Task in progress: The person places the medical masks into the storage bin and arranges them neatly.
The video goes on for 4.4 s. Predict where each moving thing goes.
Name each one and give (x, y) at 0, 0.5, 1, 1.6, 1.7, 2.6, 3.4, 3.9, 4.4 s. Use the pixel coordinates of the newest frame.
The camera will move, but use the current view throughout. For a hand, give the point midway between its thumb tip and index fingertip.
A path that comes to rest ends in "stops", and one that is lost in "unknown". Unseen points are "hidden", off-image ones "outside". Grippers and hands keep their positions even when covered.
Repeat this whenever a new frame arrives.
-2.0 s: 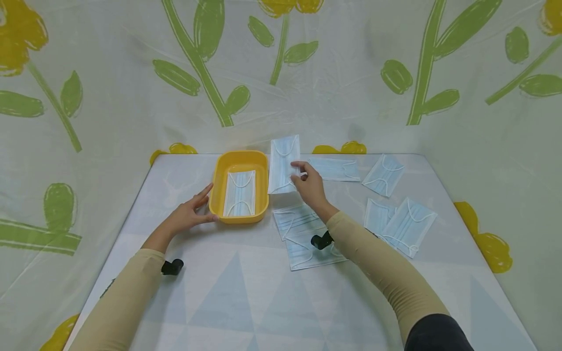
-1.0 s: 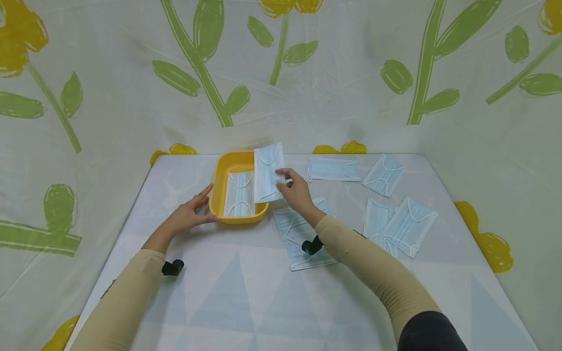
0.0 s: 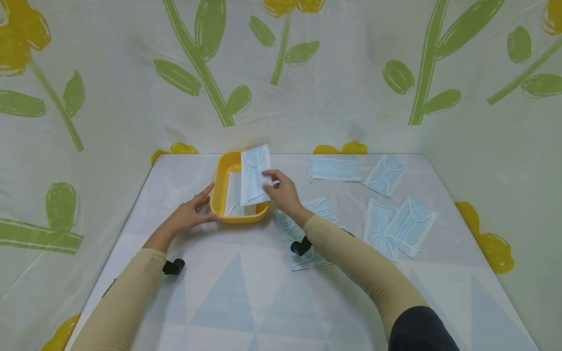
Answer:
light blue medical mask: (256, 175) (252, 174) (245, 176) (240, 179) (239, 180) (236, 184) (234, 186) (235, 189) (236, 191)
right hand: (261, 180) (256, 179) (250, 179) (243, 182) (242, 182) (233, 185) (229, 190) (231, 190) (237, 188)

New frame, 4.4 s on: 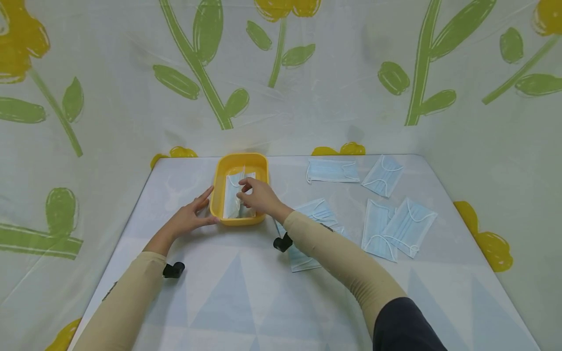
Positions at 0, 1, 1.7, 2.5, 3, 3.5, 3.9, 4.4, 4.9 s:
right hand: (235, 190) (246, 185) (258, 184) (270, 184) (277, 186) (284, 189) (290, 191) (296, 193) (301, 195)

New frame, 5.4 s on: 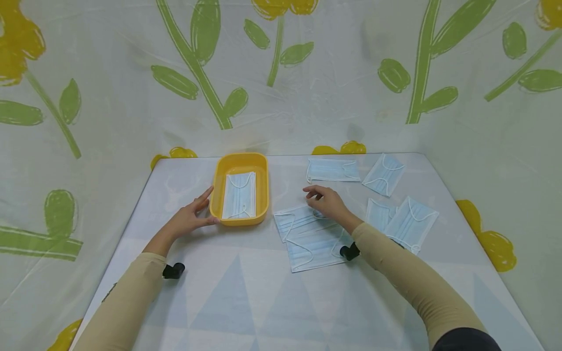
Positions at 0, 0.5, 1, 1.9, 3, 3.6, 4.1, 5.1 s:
light blue medical mask: (303, 220) (303, 220) (303, 220) (303, 220) (301, 213) (301, 208) (302, 205) (303, 199)
right hand: (305, 197) (310, 200) (311, 201) (312, 207) (313, 206) (314, 204) (315, 203) (316, 198)

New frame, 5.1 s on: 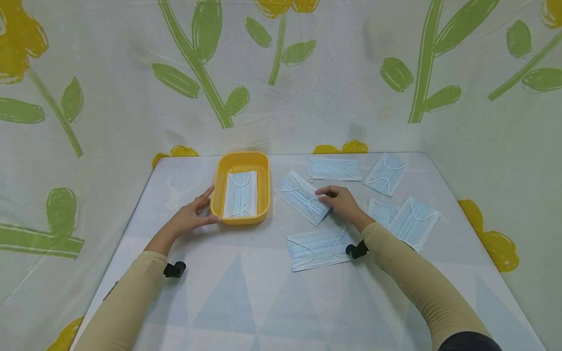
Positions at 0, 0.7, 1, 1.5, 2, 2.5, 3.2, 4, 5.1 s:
light blue medical mask: (304, 198) (304, 194) (304, 193) (303, 190) (302, 188) (301, 186) (298, 180) (288, 180) (271, 181)
right hand: (317, 197) (317, 193) (317, 192) (316, 189) (315, 188) (315, 185) (313, 181) (304, 181) (286, 183)

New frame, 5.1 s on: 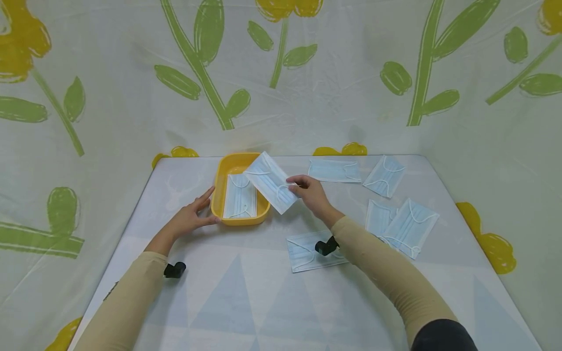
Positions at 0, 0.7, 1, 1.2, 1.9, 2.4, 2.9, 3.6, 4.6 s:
light blue medical mask: (271, 182) (262, 183) (259, 182) (258, 182) (251, 180) (246, 181) (243, 181) (239, 183) (236, 189)
right hand: (287, 184) (276, 184) (272, 184) (270, 183) (261, 179) (255, 179) (248, 179) (241, 181) (233, 188)

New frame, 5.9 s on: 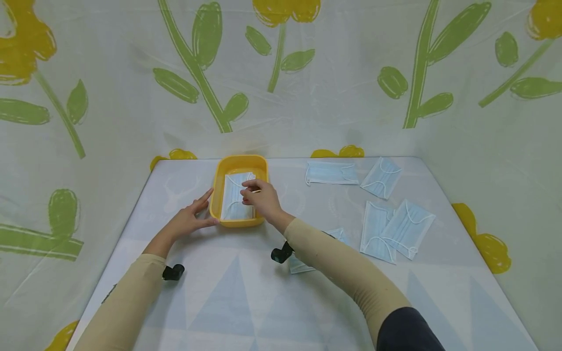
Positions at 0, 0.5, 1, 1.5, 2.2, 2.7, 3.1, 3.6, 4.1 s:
right hand: (239, 189) (247, 187) (259, 184) (267, 184) (278, 187) (284, 192) (287, 196) (291, 203) (297, 210)

